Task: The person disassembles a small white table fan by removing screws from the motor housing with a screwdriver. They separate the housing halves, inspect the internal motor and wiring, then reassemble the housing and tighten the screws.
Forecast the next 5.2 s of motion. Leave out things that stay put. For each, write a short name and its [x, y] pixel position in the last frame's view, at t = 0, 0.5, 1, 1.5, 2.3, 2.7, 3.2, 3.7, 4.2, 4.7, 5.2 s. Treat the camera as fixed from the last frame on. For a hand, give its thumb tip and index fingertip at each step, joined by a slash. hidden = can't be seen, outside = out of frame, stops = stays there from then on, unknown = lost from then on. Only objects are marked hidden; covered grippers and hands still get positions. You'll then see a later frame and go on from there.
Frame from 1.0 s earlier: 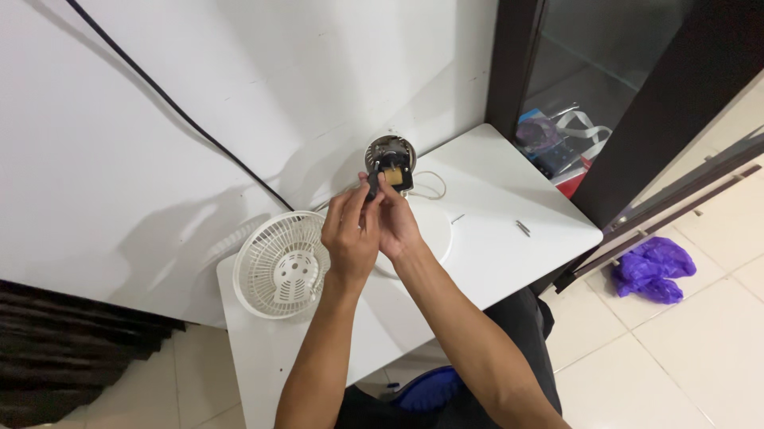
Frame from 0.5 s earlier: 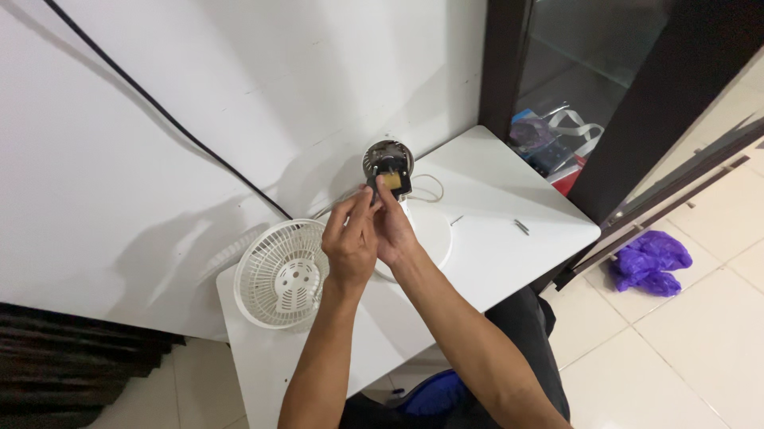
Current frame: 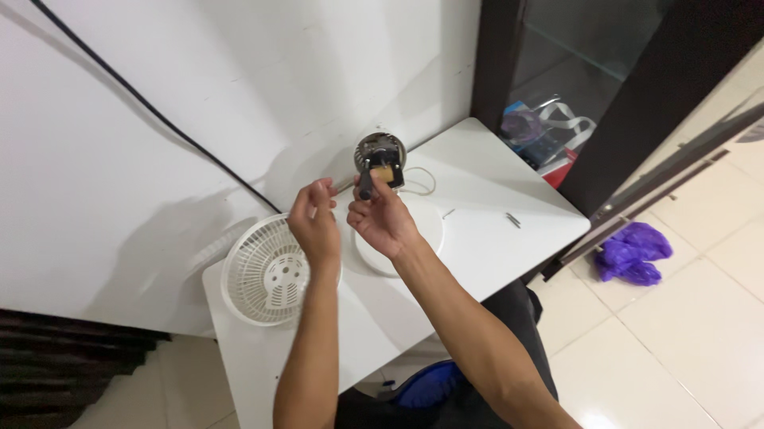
black-handled screwdriver: [365, 182] [373, 183] [380, 177] [372, 175] [370, 175] [372, 179] [371, 178] [368, 176] [369, 173] [376, 181] [377, 180]
left hand: [319, 181]/[331, 180] [360, 172]/[366, 177] [366, 162]/[376, 170] [369, 165]/[378, 170] [364, 173]/[377, 172] [366, 181]/[379, 165] [366, 178]/[376, 168] [366, 179]/[379, 166] [367, 175]/[377, 171] stops
right hand: [373, 172]/[357, 179] [374, 177]/[361, 182] [382, 210]/[389, 185] [386, 204]/[371, 189] [387, 198]/[368, 180] [384, 196]/[377, 183] [379, 199]/[372, 177] [388, 194]/[377, 182] [390, 196]/[375, 179] [384, 199]/[381, 183] [388, 195]/[381, 180]

